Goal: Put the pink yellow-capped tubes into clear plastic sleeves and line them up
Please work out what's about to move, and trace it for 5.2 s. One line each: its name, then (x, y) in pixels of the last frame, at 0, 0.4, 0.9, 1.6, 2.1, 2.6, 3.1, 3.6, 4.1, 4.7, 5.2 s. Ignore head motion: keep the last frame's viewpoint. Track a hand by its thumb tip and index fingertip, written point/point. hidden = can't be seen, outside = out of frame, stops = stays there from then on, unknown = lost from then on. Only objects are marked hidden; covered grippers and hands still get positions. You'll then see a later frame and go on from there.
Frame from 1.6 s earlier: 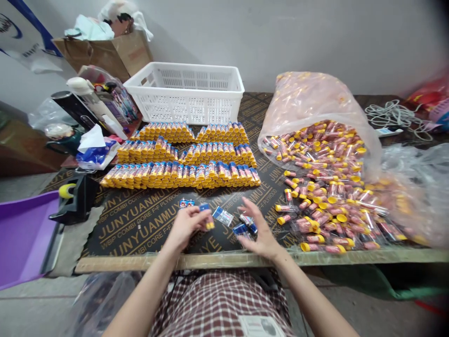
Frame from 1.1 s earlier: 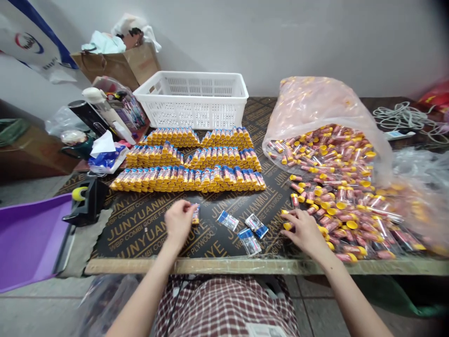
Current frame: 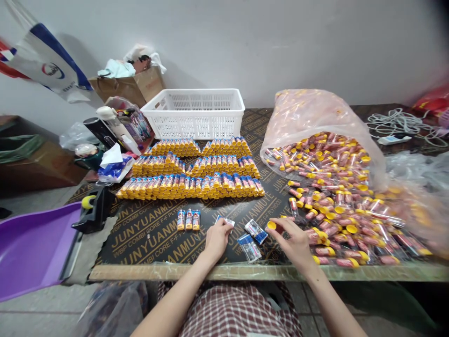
pink tube with yellow cap: (272, 226) (269, 226) (266, 226) (251, 222) (248, 224) (238, 232) (243, 244) (240, 243) (176, 219) stops
pink tube with yellow cap: (287, 218) (287, 218) (287, 218) (287, 218) (287, 218) (287, 218) (287, 218) (287, 218) (287, 218) (285, 215) (259, 224)
clear sleeve with blue top: (227, 223) (232, 228) (231, 227) (228, 217) (225, 216) (227, 218) (240, 232) (237, 231) hidden hidden hidden
left hand: (287, 226)/(289, 227) (287, 226)/(287, 221) (285, 226)/(283, 225) (282, 216)/(278, 214) (276, 208)/(275, 214) (291, 222)/(286, 215) (302, 237)/(302, 237) (300, 236)/(299, 238) (231, 213)/(222, 218) (285, 226)/(281, 225) (284, 222)/(283, 225)
right hand: (329, 227)/(327, 220) (325, 227)/(323, 220) (323, 227)/(322, 221) (316, 232)/(313, 224) (313, 238)/(310, 228) (306, 241)/(299, 227) (305, 258)/(298, 221) (301, 257)/(297, 221) (319, 226)/(322, 206) (340, 216)/(336, 201) (318, 226)/(315, 221)

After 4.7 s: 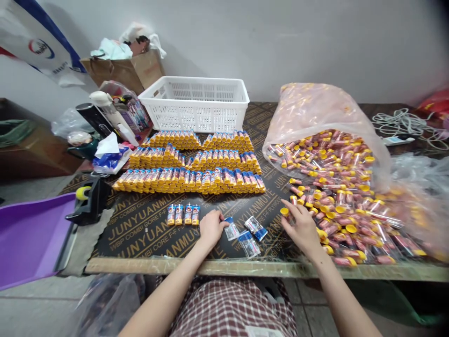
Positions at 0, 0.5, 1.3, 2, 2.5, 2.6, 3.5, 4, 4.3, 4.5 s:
pink tube with yellow cap: (286, 213) (261, 221) (250, 222) (236, 225) (243, 241) (244, 242) (180, 209) (164, 216) stops
pink tube with yellow cap: hidden (294, 204) (294, 204) (294, 204) (294, 204) (294, 204) (294, 204) (293, 201) (289, 200) (275, 211)
clear sleeve with blue top: (231, 228) (231, 225) (225, 213) (228, 218) (239, 229) (239, 230) hidden hidden hidden hidden
left hand: (285, 222)/(280, 221) (284, 219)/(283, 222) (285, 211)/(279, 207) (282, 207)/(281, 211) (303, 231)/(303, 232) (304, 233)/(304, 233) (243, 207)/(236, 209) (269, 214)/(267, 214) (285, 221)/(281, 221) (286, 218)/(281, 220)
right hand: (342, 214)/(338, 199) (320, 224)/(317, 219) (316, 231)/(312, 222) (308, 238)/(299, 228) (306, 250)/(301, 218) (306, 253)/(300, 219) (313, 230)/(318, 204) (348, 200)/(353, 192) (344, 202)/(347, 187) (329, 213)/(328, 206)

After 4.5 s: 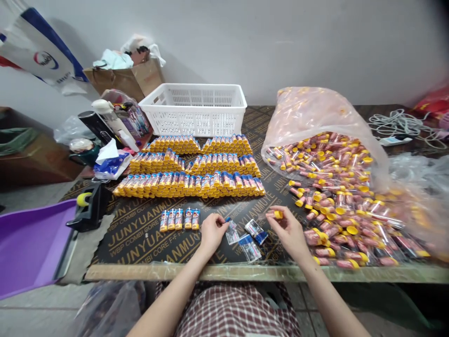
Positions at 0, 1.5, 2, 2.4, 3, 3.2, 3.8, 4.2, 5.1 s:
pink tube with yellow cap: (275, 214) (244, 244) (244, 246) (183, 208) (158, 219) stops
pink tube with yellow cap: hidden hidden hidden hidden (299, 200) (298, 199) (253, 226) (249, 229) (245, 246)
clear sleeve with blue top: (231, 227) (240, 231) (241, 233) hidden hidden hidden hidden hidden hidden
clear sleeve with blue top: hidden hidden hidden (233, 227) (231, 233) (232, 230) (229, 221) (227, 219) (241, 231)
left hand: (286, 221)/(282, 223) (304, 236)/(305, 235) (306, 240)/(307, 238) (240, 208)/(233, 212) (281, 223)/(278, 220) (287, 224)/(283, 223) (288, 219)/(281, 212) (280, 209)/(278, 216) (305, 237)/(305, 237)
right hand: (329, 216)/(328, 208) (307, 255)/(301, 221) (306, 260)/(302, 224) (329, 209)/(335, 191) (357, 198)/(356, 198) (359, 203)/(353, 199) (321, 232)/(312, 222) (318, 238)/(309, 226) (309, 256)/(300, 223)

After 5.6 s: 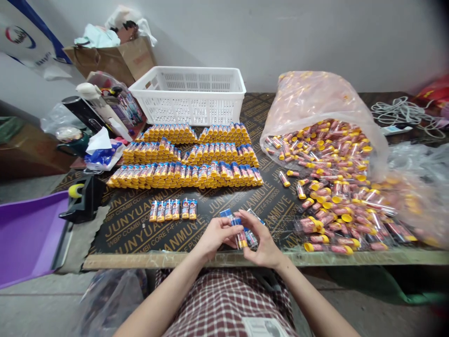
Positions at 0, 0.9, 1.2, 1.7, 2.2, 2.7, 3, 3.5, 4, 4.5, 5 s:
pink tube with yellow cap: (240, 234) (195, 206) stops
pink tube with yellow cap: (284, 179) (273, 183) (256, 211) (254, 213) (251, 206) (230, 213) (231, 220) (238, 231) (241, 227) (206, 197) (210, 202)
clear sleeve with blue top: hidden (230, 221) (230, 219) (230, 216) (224, 203) (224, 206) (227, 209) (237, 221) (237, 220) hidden hidden
left hand: (299, 224)/(298, 226) (285, 216)/(282, 214) (287, 217)/(284, 213) (285, 210)/(287, 210) (283, 198)/(280, 199) (277, 195)/(277, 202) (291, 210)/(287, 204) (303, 225)/(301, 222) (302, 223)/(299, 222) (265, 201)/(258, 194) (284, 214)/(283, 214)
right hand: (301, 245)/(297, 210) (335, 187)/(332, 179) (314, 212)/(312, 208) (313, 215)/(311, 211) (316, 219)/(313, 210) (307, 226)/(300, 216) (303, 228)/(298, 212) (303, 242)/(297, 211) (301, 242)/(299, 208) (350, 191)/(353, 185) (348, 190)/(346, 183)

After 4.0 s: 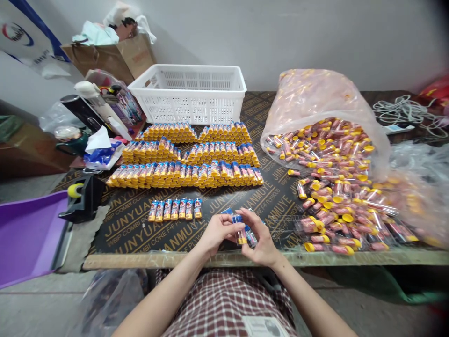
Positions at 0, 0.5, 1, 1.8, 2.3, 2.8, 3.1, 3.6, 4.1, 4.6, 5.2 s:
pink tube with yellow cap: (241, 232) (205, 198) (209, 204) stops
pink tube with yellow cap: hidden (297, 189) (290, 189) (256, 209) (249, 213) (240, 216) (243, 223) (246, 230) (220, 200) (205, 209) hidden
pink tube with yellow cap: (294, 173) (294, 173) (294, 173) (294, 173) (294, 173) (294, 173) (294, 173) (294, 173) (294, 173) (290, 172) (246, 220)
clear sleeve with blue top: hidden (231, 215) (230, 220) (229, 205) (232, 207) (233, 207) (239, 210) (244, 217) hidden hidden hidden
left hand: (302, 223)/(299, 222) (265, 201)/(258, 194) (284, 214)/(283, 214) (288, 201)/(282, 202) (282, 197)/(279, 202) (287, 200)/(285, 203) (300, 214)/(299, 215) (306, 225)/(305, 227) (279, 206)/(273, 207) (267, 203)/(262, 200) (277, 191)/(274, 198)
right hand: (301, 242)/(299, 209) (351, 191)/(354, 184) (349, 190)/(347, 182) (321, 217)/(317, 208) (315, 227)/(312, 214) (311, 230)/(302, 219) (309, 230)/(309, 207) (309, 242)/(304, 209) (327, 197)/(331, 177) (348, 174)/(343, 166) (311, 226)/(308, 213)

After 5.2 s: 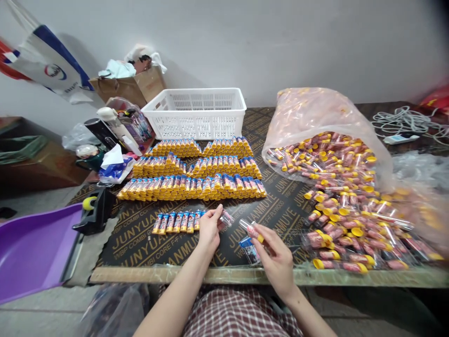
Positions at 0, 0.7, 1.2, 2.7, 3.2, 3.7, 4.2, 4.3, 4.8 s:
pink tube with yellow cap: (251, 231) (239, 230) (245, 233) (235, 213) (226, 213) stops
pink tube with yellow cap: hidden hidden hidden hidden (303, 230) (281, 233) (259, 230) (258, 231) (248, 235)
clear sleeve with blue top: (226, 218) (230, 221) (235, 217) hidden hidden hidden hidden hidden hidden
clear sleeve with blue top: hidden hidden hidden (254, 240) (252, 246) (250, 242) (238, 219) stops
left hand: (281, 204)/(278, 211) (280, 206)/(278, 216) (295, 220)/(289, 212) (276, 213)/(270, 208) (304, 243)/(301, 242) (300, 235)/(299, 236) (289, 212)/(287, 216) (287, 211)/(285, 216) (299, 219)/(293, 215)
right hand: (314, 239)/(310, 225) (307, 248)/(300, 234) (305, 247)/(303, 230) (332, 235)/(328, 214) (368, 233)/(361, 228) (330, 234)/(332, 232) (324, 242)/(320, 230) (323, 242)/(318, 230) (316, 246)/(307, 232)

